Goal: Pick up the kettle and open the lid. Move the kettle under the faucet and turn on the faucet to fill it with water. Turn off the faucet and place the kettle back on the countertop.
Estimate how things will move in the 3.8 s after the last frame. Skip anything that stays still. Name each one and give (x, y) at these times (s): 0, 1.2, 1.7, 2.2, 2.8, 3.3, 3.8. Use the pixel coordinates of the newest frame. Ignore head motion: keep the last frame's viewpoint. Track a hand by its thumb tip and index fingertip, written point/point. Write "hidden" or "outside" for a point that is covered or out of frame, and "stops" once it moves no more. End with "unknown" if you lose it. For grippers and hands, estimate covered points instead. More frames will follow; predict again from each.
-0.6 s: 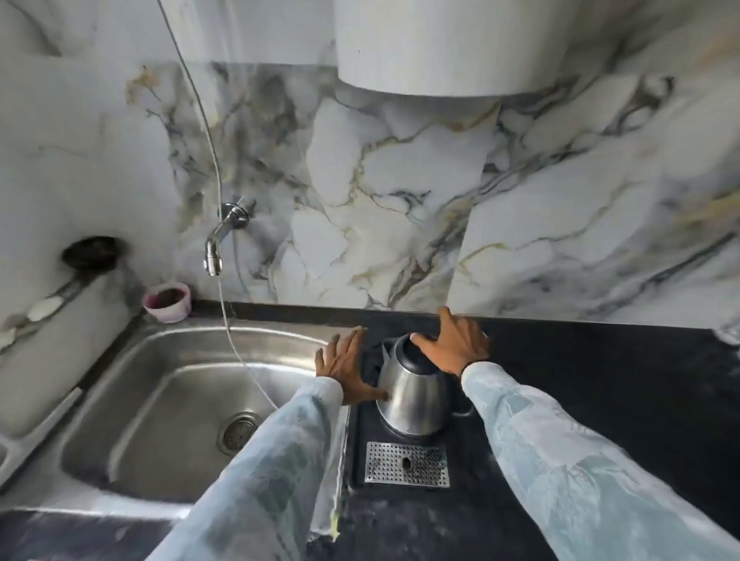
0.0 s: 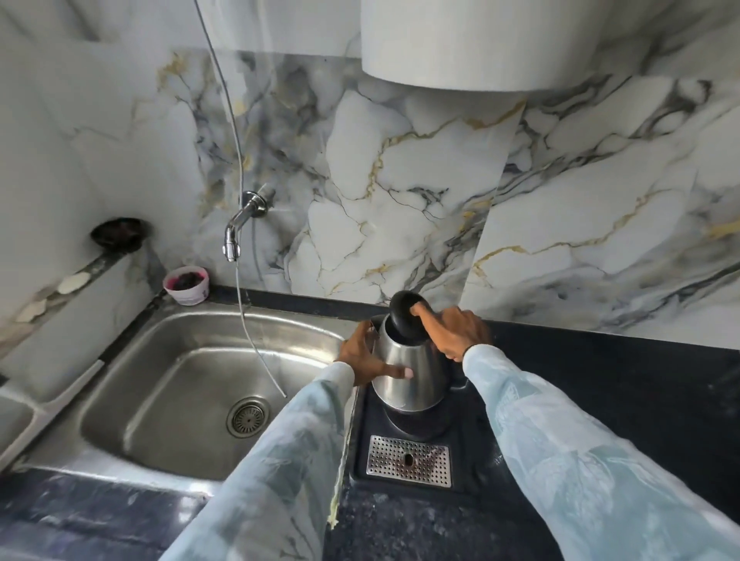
stainless steel electric kettle: (410, 368) (236, 308) (223, 307) (223, 305) (233, 305) (244, 312) (321, 333)
black kettle lid: (408, 315) (254, 261) (247, 261) (246, 259) (254, 261) (243, 275) (327, 293)
left hand: (413, 374)/(384, 327) (237, 252)/(223, 267) (204, 225)/(184, 201) (228, 258)/(227, 250) (243, 244)/(226, 252) (235, 271)/(232, 282) (301, 285)/(300, 296)
right hand: (411, 301)/(434, 342) (260, 245)/(258, 283) (254, 249)/(247, 282) (252, 246)/(249, 284) (261, 247)/(256, 282) (259, 247)/(265, 294) (349, 269)/(352, 306)

